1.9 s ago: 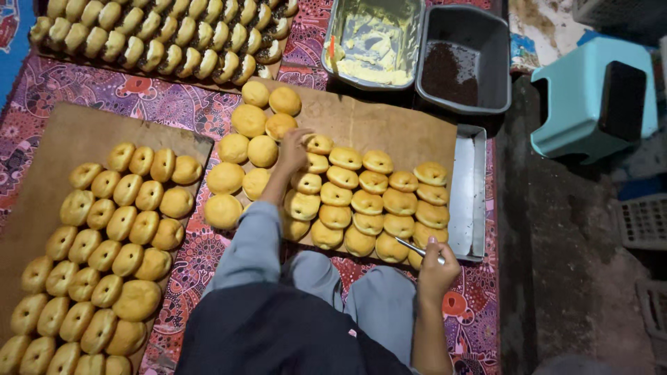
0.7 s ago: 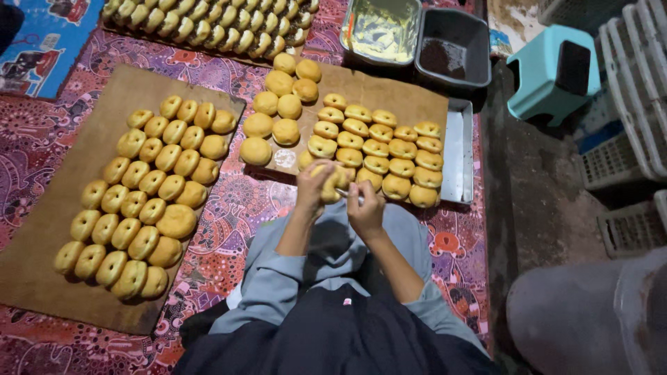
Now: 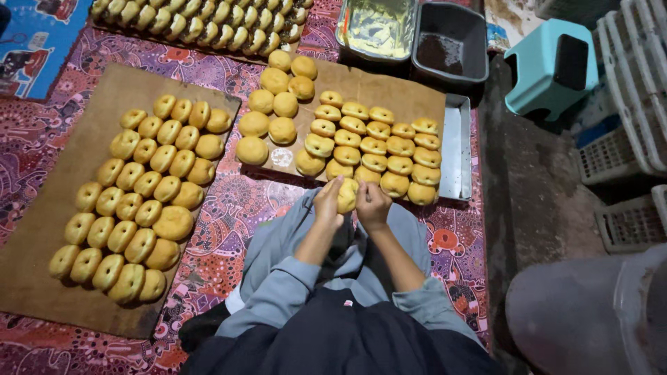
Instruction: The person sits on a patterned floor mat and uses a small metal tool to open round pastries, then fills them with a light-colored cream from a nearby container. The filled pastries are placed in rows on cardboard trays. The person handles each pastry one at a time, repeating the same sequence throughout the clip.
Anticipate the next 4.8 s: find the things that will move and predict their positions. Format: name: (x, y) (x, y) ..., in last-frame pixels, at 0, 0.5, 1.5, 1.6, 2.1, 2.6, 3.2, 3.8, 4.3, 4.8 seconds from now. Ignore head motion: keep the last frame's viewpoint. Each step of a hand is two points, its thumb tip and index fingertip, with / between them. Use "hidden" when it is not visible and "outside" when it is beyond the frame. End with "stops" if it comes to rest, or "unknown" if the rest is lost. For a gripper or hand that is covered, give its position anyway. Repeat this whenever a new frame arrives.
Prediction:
small metal tool: hidden hidden (400, 196) (392, 198) (355, 168) (362, 192) (370, 198) stops
round golden pastry: (347, 195) (330, 186) (284, 147) stops
round golden pastry: (282, 130) (282, 130) (282, 130) (287, 128) (310, 155) (333, 176) (344, 193) (344, 193) (349, 195) (352, 189)
left hand: (339, 180)/(343, 176) (342, 192)/(333, 177) (286, 136)/(270, 118) (294, 138)/(276, 113) (296, 145)/(304, 140) (336, 163)/(339, 153) (356, 180)/(357, 172) (352, 179)/(351, 170) (357, 179)/(358, 176) (348, 168)/(355, 169)
right hand: (362, 182)/(364, 191) (343, 174)/(346, 179) (413, 188)/(411, 193) (405, 188)/(403, 196) (363, 166)/(363, 170) (371, 182)/(375, 191) (368, 185)/(367, 193) (372, 183)/(373, 192) (367, 186)/(367, 196) (367, 179)/(364, 187)

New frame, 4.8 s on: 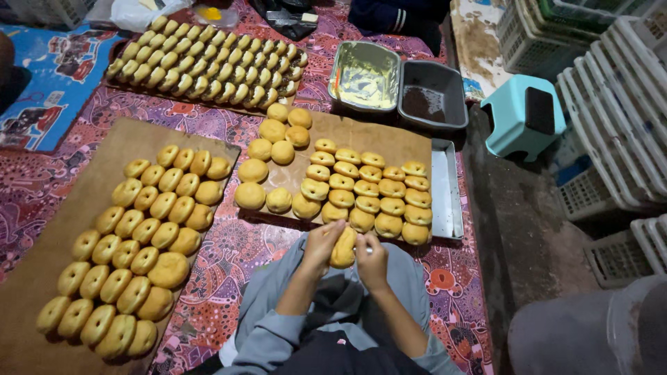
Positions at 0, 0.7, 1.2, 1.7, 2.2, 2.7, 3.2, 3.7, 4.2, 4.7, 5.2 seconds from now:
small metal tool: (366, 250) (331, 232) (366, 231) (385, 237) (366, 225) (347, 234) (369, 256) (369, 252) (394, 242) (415, 234) (426, 242)
round golden pastry: (344, 247) (305, 228) (282, 184) stops
round golden pastry: (282, 152) (282, 152) (282, 152) (280, 145) (286, 160) (315, 228) (348, 259) (344, 259) (329, 240) (283, 177) (291, 179)
left hand: (340, 224)/(348, 224) (316, 251)/(317, 217) (283, 202)/(297, 187) (285, 151)/(270, 140) (280, 160)/(278, 156) (304, 217)/(312, 209) (350, 237)/(353, 232) (347, 235)/(354, 234) (341, 259)/(331, 227) (282, 187)/(292, 167) (295, 179)/(304, 170)
right hand: (359, 235)/(357, 242) (341, 220)/(342, 226) (375, 222)/(378, 229) (391, 229)/(393, 237) (368, 217)/(370, 224) (354, 230)/(358, 235) (370, 235)/(370, 243) (361, 240)/(357, 244) (338, 225)/(341, 229) (430, 225)/(427, 226) (441, 235)/(439, 237)

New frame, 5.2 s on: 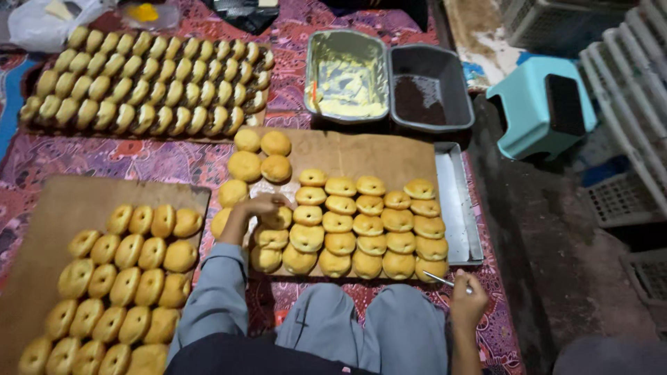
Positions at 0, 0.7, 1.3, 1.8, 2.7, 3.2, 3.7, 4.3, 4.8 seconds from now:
small metal tool: (444, 281) (421, 270) (384, 292) (389, 307) (382, 275) hidden hidden (399, 247) (416, 270)
round golden pastry: (276, 169) (295, 189) (346, 287) (357, 319) (360, 284) (348, 299) (328, 274) (278, 196) (277, 192)
left hand: (282, 216)/(291, 202) (291, 186)/(283, 178) (349, 273)/(346, 245) (362, 287)/(362, 270) (349, 250)/(353, 244) (333, 268)/(339, 264) (344, 283)/(323, 254) (273, 209)/(283, 189) (278, 147)/(257, 137)
right hand: (461, 273)/(458, 273) (430, 267)/(429, 267) (391, 281)/(394, 288) (382, 297)/(380, 302) (376, 264)/(372, 265) (361, 274)/(359, 279) (340, 253)/(343, 260) (415, 235)/(411, 242) (430, 260)/(425, 266)

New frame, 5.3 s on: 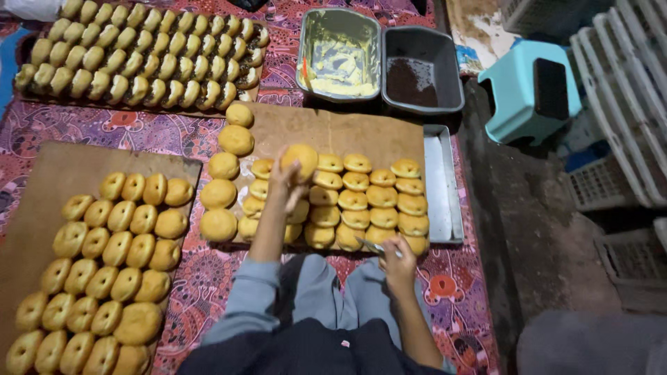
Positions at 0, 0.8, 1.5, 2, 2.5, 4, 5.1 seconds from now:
small metal tool: (375, 246) (370, 321) (384, 340) (382, 321) (374, 308) (398, 261) (324, 305)
round golden pastry: (299, 162) (329, 314) (350, 335) (346, 335) (346, 320) (270, 155) (270, 155)
round golden pastry: (218, 225) (218, 225) (218, 225) (218, 225) (218, 225) (218, 225) (280, 291)
left hand: (296, 165)/(287, 149) (321, 289)/(325, 269) (347, 309)/(352, 293) (348, 309)/(351, 295) (342, 290)/(350, 283) (254, 156)/(255, 138) (260, 279)/(262, 263)
right hand: (388, 241)/(384, 247) (387, 315)/(389, 321) (381, 324)/(380, 327) (369, 310)/(370, 318) (360, 298)/(362, 308) (413, 251)/(409, 259) (335, 302)/(335, 302)

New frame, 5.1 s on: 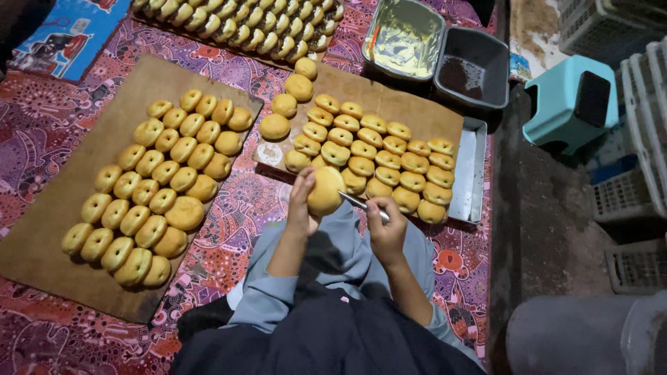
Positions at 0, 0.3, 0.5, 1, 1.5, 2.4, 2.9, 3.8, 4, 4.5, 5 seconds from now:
small metal tool: (361, 204) (372, 217) (370, 223) (379, 228) (378, 223) (377, 215) (386, 227) (390, 198) (401, 209) (399, 211) (397, 217)
round golden pastry: (324, 191) (334, 202) (344, 214) (354, 227) (351, 216) (349, 214) (357, 223) (271, 152) stops
left hand: (310, 177)/(313, 168) (324, 188)/(329, 175) (345, 202)/(347, 189) (358, 205)/(363, 202) (291, 222)/(290, 196) (351, 199)/(351, 193) (366, 209)/(367, 209) (279, 171)/(281, 154) (277, 168)/(283, 155) (283, 138)/(265, 127) (283, 127)/(267, 113)
right hand: (370, 202)/(369, 205) (385, 213)/(385, 220) (376, 215)/(378, 222) (378, 212)/(376, 222) (357, 200)/(352, 200) (378, 206)/(373, 209) (378, 212)/(376, 223) (405, 187)/(403, 195) (412, 198)/(409, 206) (413, 200)/(410, 207) (408, 208)/(406, 216)

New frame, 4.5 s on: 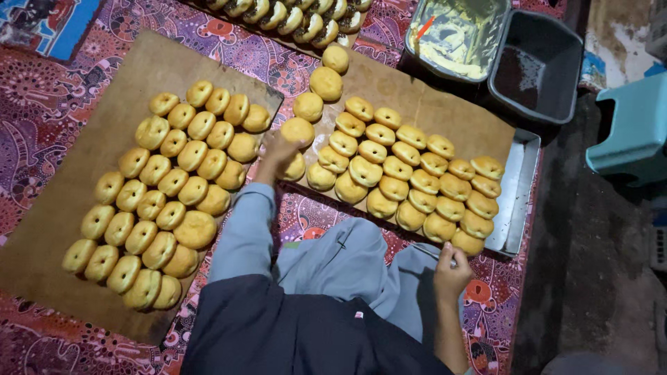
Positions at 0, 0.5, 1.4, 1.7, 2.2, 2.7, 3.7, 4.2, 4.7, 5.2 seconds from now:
small metal tool: (431, 253) (427, 259) (393, 284) (384, 284) (400, 293) hidden hidden (410, 226) (423, 236) (401, 234)
round golden pastry: (297, 132) (299, 122) (362, 301) (343, 322) (371, 329) (372, 307) (341, 252) (310, 141) stops
round golden pastry: (307, 106) (307, 106) (307, 106) (307, 106) (307, 106) (307, 106) (307, 106) (307, 106) (323, 96) (362, 218)
left hand: (304, 143)/(284, 127) (306, 131)/(289, 113) (368, 260)/(364, 242) (349, 267)/(346, 251) (378, 275)/(376, 261) (358, 253)/(365, 247) (345, 258)/(340, 217) (304, 147)/(315, 136) (330, 105)/(311, 83) (346, 201)/(353, 190)
right hand: (449, 244)/(444, 249) (442, 252)/(438, 259) (391, 272)/(391, 279) (388, 270)/(383, 278) (398, 277)/(395, 284) (389, 264)/(389, 273) (356, 225)/(359, 231) (425, 215)/(421, 227) (440, 227)/(435, 238) (410, 236)/(412, 236)

